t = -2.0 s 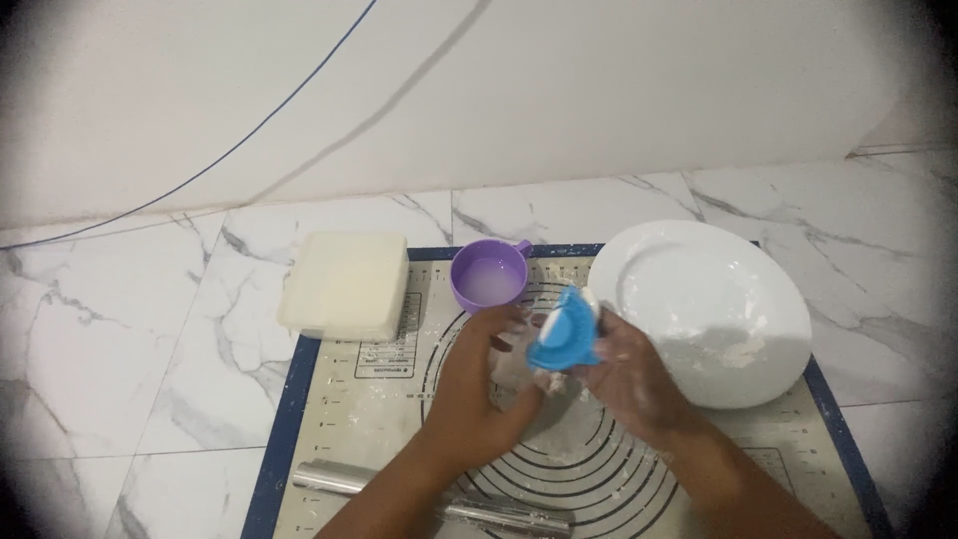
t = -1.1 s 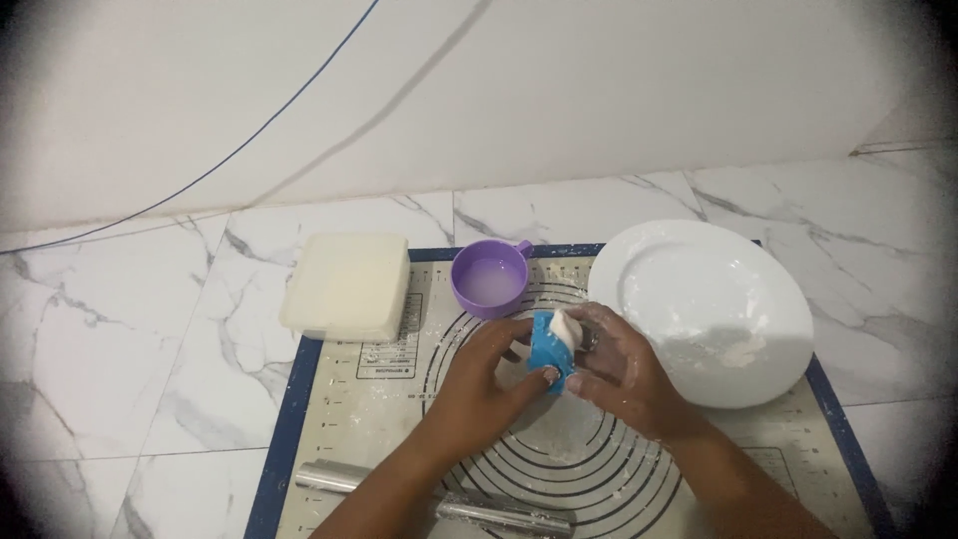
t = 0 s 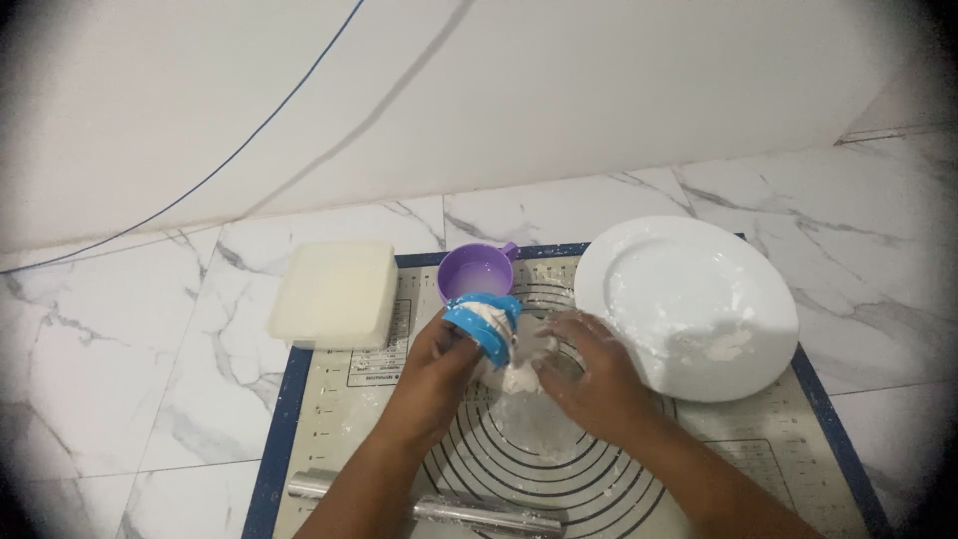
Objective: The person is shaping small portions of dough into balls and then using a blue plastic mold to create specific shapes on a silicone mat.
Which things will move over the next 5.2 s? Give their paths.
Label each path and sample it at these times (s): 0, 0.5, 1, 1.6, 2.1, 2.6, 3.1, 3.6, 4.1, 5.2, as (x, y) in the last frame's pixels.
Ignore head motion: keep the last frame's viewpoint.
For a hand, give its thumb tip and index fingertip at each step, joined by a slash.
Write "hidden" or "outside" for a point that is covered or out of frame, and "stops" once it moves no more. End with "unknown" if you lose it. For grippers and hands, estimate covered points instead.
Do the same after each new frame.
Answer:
blue plastic dumpling mold: (484, 325) (511, 366) (509, 361) (507, 356) (506, 348) (502, 341) (475, 321) (475, 322) (475, 324) (484, 327)
small portion of white dough: (488, 317) (524, 364) (524, 359) (522, 353) (515, 336) (508, 331) (484, 315) (489, 318) (489, 320) (499, 323)
left hand: (483, 342)/(492, 309) (503, 372)/(519, 357) (504, 367)/(520, 347) (503, 360)/(518, 344) (499, 353)/(513, 335) (491, 345)/(507, 331) (468, 314)/(480, 309) (464, 322)/(480, 309) (465, 324)/(480, 310) (474, 325)/(491, 310)
right hand: (543, 369)/(540, 337) (519, 415)/(522, 342) (521, 404)/(530, 348) (520, 399)/(528, 346) (522, 391)/(526, 355) (521, 384)/(523, 368) (548, 371)/(539, 372) (598, 385)/(575, 352) (593, 403)/(570, 345) (562, 420)/(553, 404)

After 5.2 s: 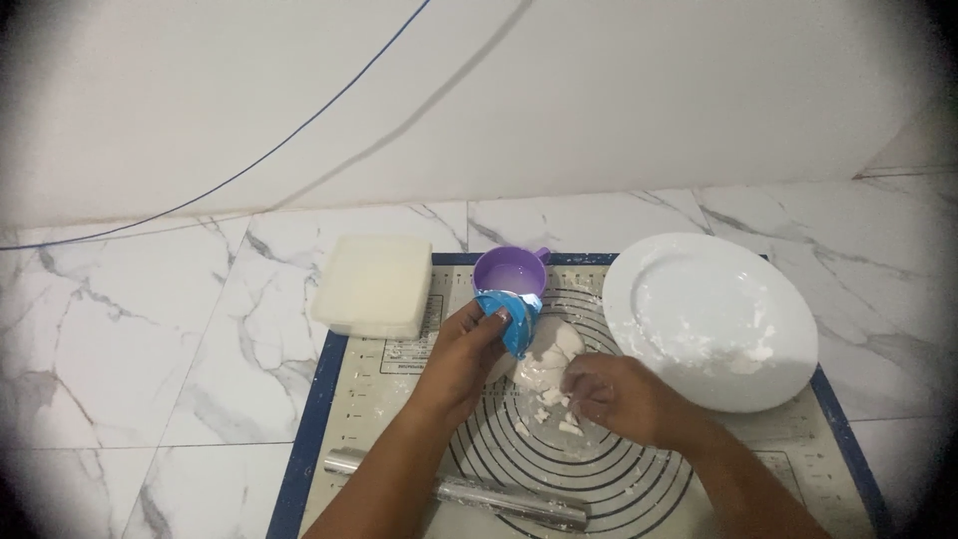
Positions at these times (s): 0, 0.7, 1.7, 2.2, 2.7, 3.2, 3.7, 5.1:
blue plastic dumpling mold: (510, 319) (544, 353) (547, 338) (562, 338) (567, 339) (560, 344) (558, 342) (560, 327)
small portion of white dough: (525, 316) (551, 349) (544, 341) (561, 349) (563, 348) (553, 353) stops
left hand: (503, 316)/(517, 304) (535, 366)/(549, 343) (547, 365)/(539, 349) (545, 365)/(547, 343) (542, 355)/(545, 347) (552, 369)/(542, 338) (554, 364)/(545, 339) (535, 348)/(556, 321)
right hand: (578, 413)/(569, 398) (575, 360)/(567, 336) (572, 375)/(582, 348) (603, 360)/(602, 338) (613, 335)/(605, 329) (601, 345)/(592, 342) (603, 343)/(588, 336) (558, 384)/(561, 347)

